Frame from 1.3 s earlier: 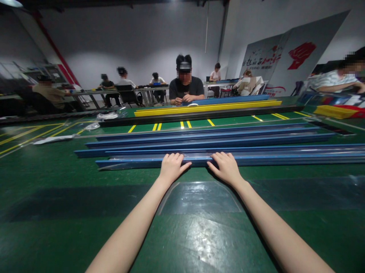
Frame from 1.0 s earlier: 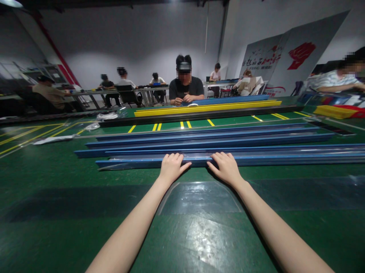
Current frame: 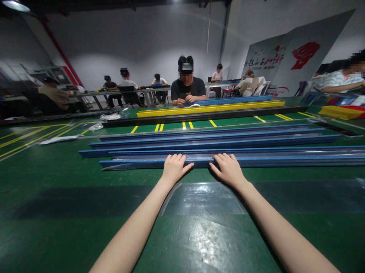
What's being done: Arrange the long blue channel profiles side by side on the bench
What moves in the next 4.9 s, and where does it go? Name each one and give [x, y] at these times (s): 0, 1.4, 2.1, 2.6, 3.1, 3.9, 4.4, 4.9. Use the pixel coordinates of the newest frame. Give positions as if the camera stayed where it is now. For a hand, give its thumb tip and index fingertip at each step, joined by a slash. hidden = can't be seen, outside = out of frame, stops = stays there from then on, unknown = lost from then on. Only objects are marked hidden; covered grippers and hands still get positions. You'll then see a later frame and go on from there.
long blue channel profile: [245, 159] [242, 159] [242, 160] [244, 160] [248, 160] [254, 160] stops
left hand: [193, 164]/[185, 160] [187, 161]/[188, 161] [188, 164]/[190, 162] [189, 164]/[191, 161] [192, 165]/[187, 161] [194, 165]/[186, 163] [186, 159]/[181, 164] [185, 158]/[182, 162]
right hand: [211, 163]/[213, 161] [195, 165]/[199, 163] [198, 163]/[202, 163] [200, 163]/[205, 162] [211, 160]/[215, 162] [217, 162]/[222, 164] [217, 162]/[222, 164] [205, 165]/[202, 161]

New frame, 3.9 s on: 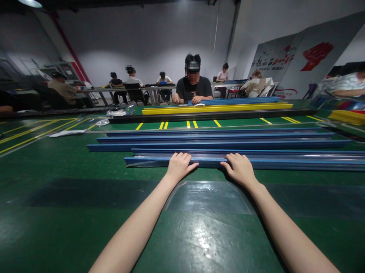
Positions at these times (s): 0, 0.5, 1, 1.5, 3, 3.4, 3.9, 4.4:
long blue channel profile: [259, 162] [260, 162] [260, 162] [257, 162] [253, 166] [247, 166] [237, 166] [233, 165]
left hand: [198, 164]/[190, 162] [191, 157]/[185, 162] [189, 156]/[186, 161] [189, 157]/[185, 162] [172, 169]/[166, 167] [173, 169]/[167, 166] [166, 171]/[164, 165] [167, 172]/[163, 165]
right hand: [221, 162]/[226, 164] [221, 162]/[226, 164] [210, 164]/[206, 160] [206, 164]/[207, 163] [203, 167]/[207, 167] [190, 168]/[193, 165] [181, 168]/[184, 170] [181, 168]/[185, 171]

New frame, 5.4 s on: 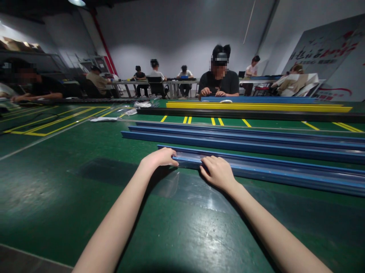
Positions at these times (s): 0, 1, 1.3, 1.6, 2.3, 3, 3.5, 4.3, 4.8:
long blue channel profile: [268, 172] [266, 172] [267, 171] [268, 171] [276, 173] [292, 174] [281, 174] [262, 168] [253, 165]
left hand: [178, 165]/[176, 162] [171, 165]/[169, 160] [172, 166]/[170, 160] [173, 166]/[171, 160] [199, 168]/[198, 164] [238, 171]/[232, 166] [227, 167]/[222, 164] [215, 165]/[214, 159] [208, 161]/[209, 159]
right hand: [201, 166]/[203, 165] [202, 166]/[203, 166] [202, 166]/[203, 165] [202, 166]/[203, 166] [211, 165]/[212, 166] [248, 168]/[258, 174] [245, 167]/[253, 172] [236, 166]/[241, 166] [234, 164]/[236, 162]

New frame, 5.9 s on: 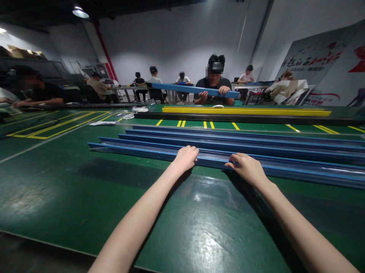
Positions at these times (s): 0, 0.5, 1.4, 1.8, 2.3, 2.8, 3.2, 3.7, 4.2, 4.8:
long blue channel profile: [221, 161] [220, 161] [217, 156] [214, 154] [215, 152] [213, 149] [214, 147] [214, 149] [212, 149] [210, 149]
left hand: [194, 158]/[196, 158] [206, 154]/[199, 156] [190, 143]/[188, 140] [191, 142]/[189, 140] [190, 141]/[188, 142] [189, 139]/[186, 140] [189, 138]/[186, 139] [189, 138]/[185, 140] [194, 141]/[188, 142] [202, 134]/[202, 128]
right hand: [228, 163]/[231, 164] [230, 163]/[230, 164] [224, 156]/[230, 145] [225, 150]/[230, 143] [225, 147]/[228, 146] [223, 144]/[228, 145] [222, 142]/[227, 144] [224, 143]/[227, 145] [225, 145]/[228, 145] [226, 136]/[226, 130]

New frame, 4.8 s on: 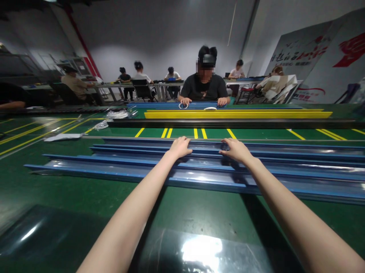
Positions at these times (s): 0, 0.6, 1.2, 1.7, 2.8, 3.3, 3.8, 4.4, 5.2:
long blue channel profile: [225, 155] [225, 155] [223, 142] [217, 158] [222, 196] [220, 194] [218, 188] [221, 186] [225, 191]
left hand: [191, 150]/[191, 141] [198, 154]/[193, 141] [196, 145]/[192, 129] [192, 171]/[186, 147] [185, 218]/[179, 183] [186, 213]/[179, 182] [184, 204]/[179, 176] [181, 198]/[177, 172] [180, 209]/[173, 180]
right hand: [220, 151]/[221, 143] [216, 153]/[219, 144] [219, 144]/[223, 129] [224, 169]/[229, 146] [219, 219]/[227, 193] [217, 213]/[231, 195] [214, 205]/[227, 186] [209, 202]/[223, 184] [237, 215]/[237, 186]

